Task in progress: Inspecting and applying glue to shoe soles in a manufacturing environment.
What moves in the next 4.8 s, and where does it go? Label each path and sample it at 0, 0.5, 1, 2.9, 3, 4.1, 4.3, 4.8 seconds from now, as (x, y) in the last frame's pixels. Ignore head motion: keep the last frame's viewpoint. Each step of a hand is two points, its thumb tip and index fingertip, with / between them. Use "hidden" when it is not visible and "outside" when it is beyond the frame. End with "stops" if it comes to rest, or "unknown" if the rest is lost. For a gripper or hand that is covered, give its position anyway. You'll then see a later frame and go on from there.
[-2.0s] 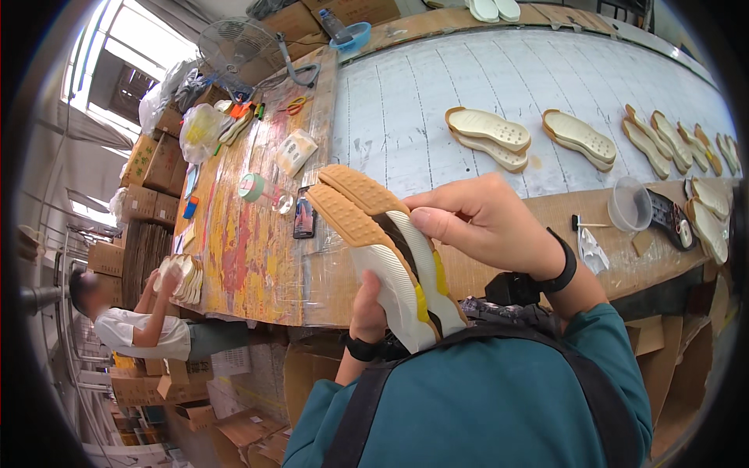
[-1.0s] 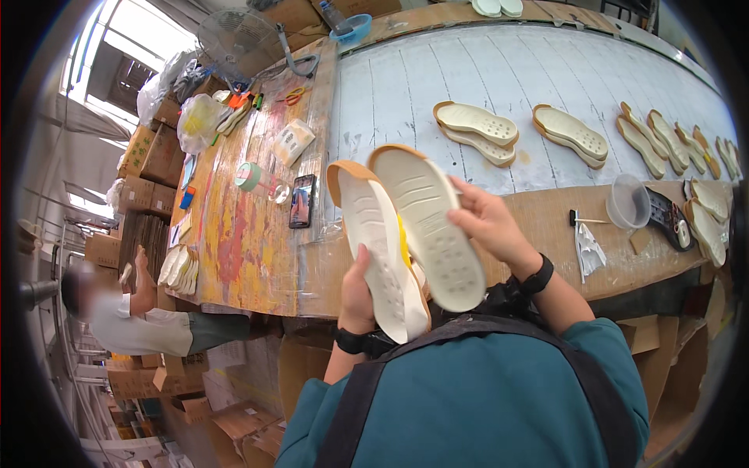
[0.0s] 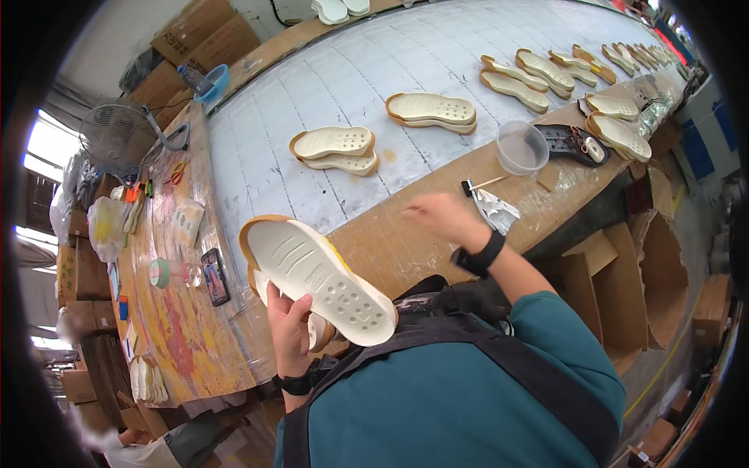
white shoe sole with tan tread: (318, 278) (323, 276) (322, 279) (269, 297) (269, 297) (293, 288) (273, 304) (234, 402)
white shoe sole with tan tread: (261, 284) (261, 284) (261, 284) hidden hidden hidden (289, 308) (220, 393)
stack of white and tan shoe soles: (321, 333) (321, 333) (321, 333) hidden hidden (292, 288) (328, 294) (258, 343)
left hand: (310, 296)/(286, 266) (313, 296)/(288, 263) (316, 302)/(291, 264) (311, 284)/(308, 265) (306, 285)/(303, 267) (272, 282)/(281, 281) (268, 297)/(291, 284) (259, 397)/(256, 370)
right hand: (412, 216)/(409, 210) (488, 194)/(488, 194) (494, 205)/(493, 204) (617, 202)/(616, 184) (599, 195)/(597, 179) (318, 279)/(321, 265) (308, 295)/(311, 273) (223, 328)/(224, 331)

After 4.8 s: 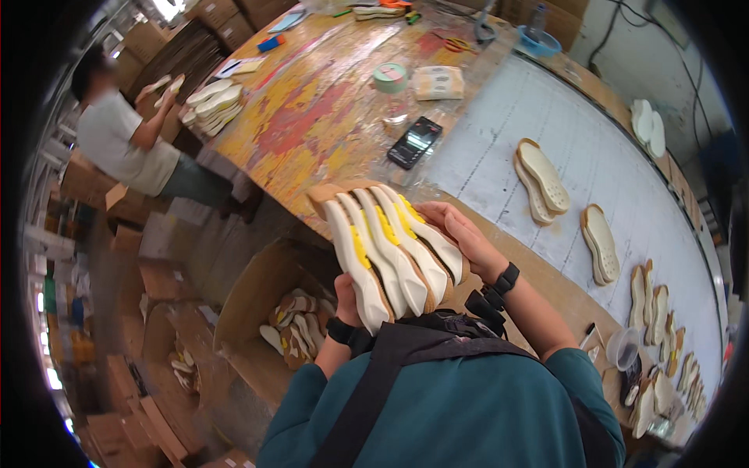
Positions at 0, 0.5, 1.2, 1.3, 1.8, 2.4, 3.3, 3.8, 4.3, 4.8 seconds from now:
white shoe sole with tan tread: (353, 260) (256, 355) hidden hidden hidden hidden hidden hidden hidden hidden
white shoe sole with tan tread: (382, 250) (254, 338) hidden hidden hidden hidden hidden hidden hidden hidden
stack of white and tan shoe soles: (419, 243) (253, 306) hidden hidden hidden hidden hidden hidden hidden hidden
pair of white and tan shoe soles: (541, 179) (541, 179) (541, 179) (536, 180) (540, 178) (574, 189) (546, 216) (543, 210) (503, 230) (477, 254)
pair of white and tan shoe soles: (599, 243) (599, 243) (599, 243) (599, 243) (599, 243) (599, 243) (599, 243) (599, 243) (599, 243) (579, 228)
thin stick with blue tip: hidden hidden hidden hidden hidden hidden (575, 282) (580, 302) (554, 290) hidden
left hand: (352, 271)/(374, 249) (253, 354)/(251, 337) (502, 204)/(502, 203) (514, 207)/(512, 207) (523, 203)/(522, 194) (547, 269)/(538, 213) (506, 198)/(518, 186) (506, 196)/(527, 187) (501, 243)/(504, 221) (472, 241)/(458, 214)
right hand: (445, 214)/(419, 208) (358, 262)/(342, 268) (563, 199)/(562, 200) (552, 199)/(554, 199) (538, 223)/(530, 211) (562, 246)/(548, 227) (551, 259)/(607, 223) (552, 312)/(595, 247) (548, 272)/(549, 252) (589, 251)/(592, 251)

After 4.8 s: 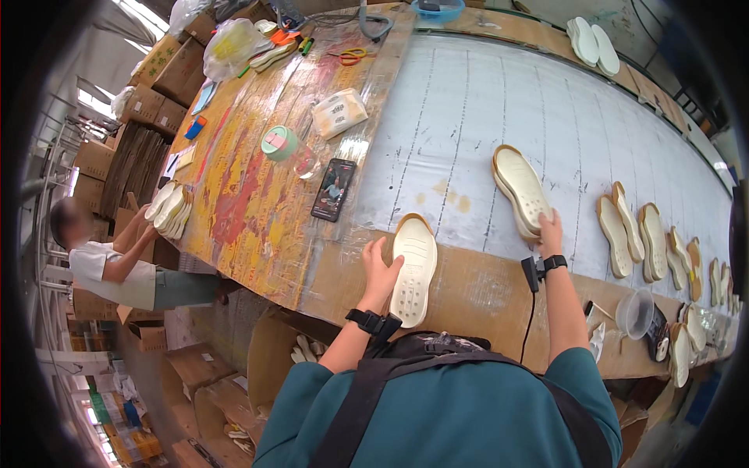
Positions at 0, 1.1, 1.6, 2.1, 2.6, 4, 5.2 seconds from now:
pair of white and tan shoe soles: (412, 268) (418, 329) stops
pair of white and tan shoe soles: (522, 192) (407, 258) (405, 267) (388, 284) (403, 288) (402, 274) (412, 278)
pair of white and tan shoe soles: (619, 229) (619, 229) (619, 229) (619, 229) (619, 229) (619, 229) (559, 208)
thin stick with blue tip: hidden (481, 302) (474, 310) (484, 343) (483, 319) hidden hidden
left hand: (400, 259)/(380, 239) (395, 244)/(415, 227) (374, 250)/(405, 227) (373, 278)/(397, 247) (387, 297)/(410, 273) (397, 270)/(394, 258) (381, 268)/(378, 257)
right hand: (542, 212)/(548, 207) (445, 308)/(472, 252) (429, 324)/(475, 245) (455, 367)/(451, 315) (453, 320)/(452, 285) (576, 244)/(575, 237) (562, 227)/(562, 228)

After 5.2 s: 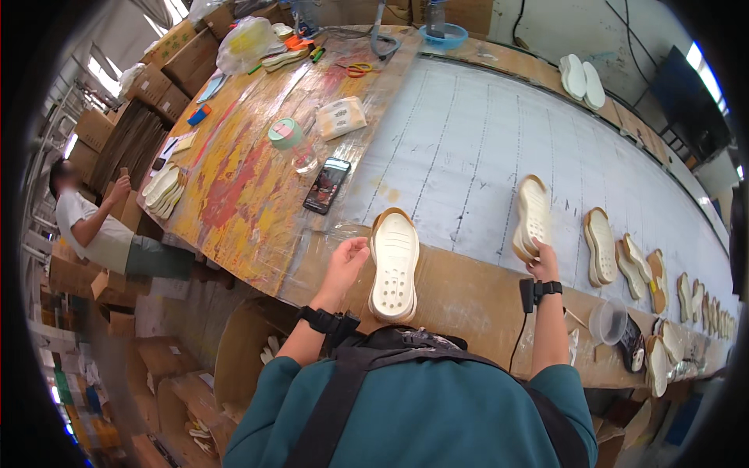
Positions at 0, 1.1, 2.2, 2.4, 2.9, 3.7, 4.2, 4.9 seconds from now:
pair of white and tan shoe soles: (394, 316) (394, 316) hidden hidden hidden hidden (388, 318) (399, 286)
pair of white and tan shoe soles: (394, 263) (394, 263) (394, 263) (394, 263) (394, 263) (394, 263) (380, 285) (384, 276)
pair of white and tan shoe soles: (531, 218) (414, 253) (411, 272) (398, 278) (390, 270) (416, 278) (401, 260) (324, 301)
thin stick with blue tip: hidden (450, 245) (478, 307) (487, 317) (483, 305) (495, 284) hidden hidden
left hand: (368, 249)/(366, 241) (404, 235)/(414, 219) (366, 230)/(398, 216) (362, 232)/(396, 212) (381, 266)/(405, 248) (430, 268)/(425, 240) (395, 258)/(375, 237) (352, 280)/(374, 272)
right hand: (534, 237)/(535, 240) (463, 260)/(455, 241) (441, 330)/(457, 254) (453, 337)/(453, 287) (452, 312)/(452, 275) (475, 246)/(474, 235) (419, 271)/(428, 262) (394, 270)/(397, 247)

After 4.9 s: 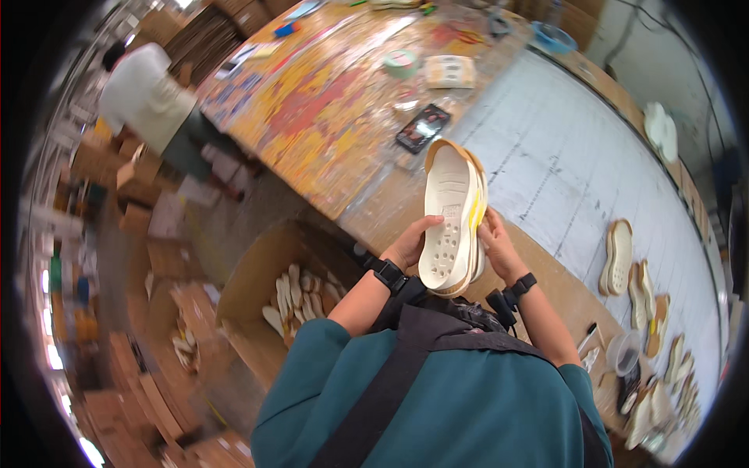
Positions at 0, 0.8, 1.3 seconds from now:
pair of white and tan shoe soles: (477, 240) (279, 277) hidden
pair of white and tan shoe soles: (472, 225) (273, 306) hidden
pair of white and tan shoe soles: (448, 216) (270, 330) hidden
left hand: (440, 218)/(457, 219) (283, 322)/(292, 306) (363, 300)/(365, 298)
right hand: (478, 223)/(481, 205) (362, 262)/(358, 259) (470, 253)/(460, 259)

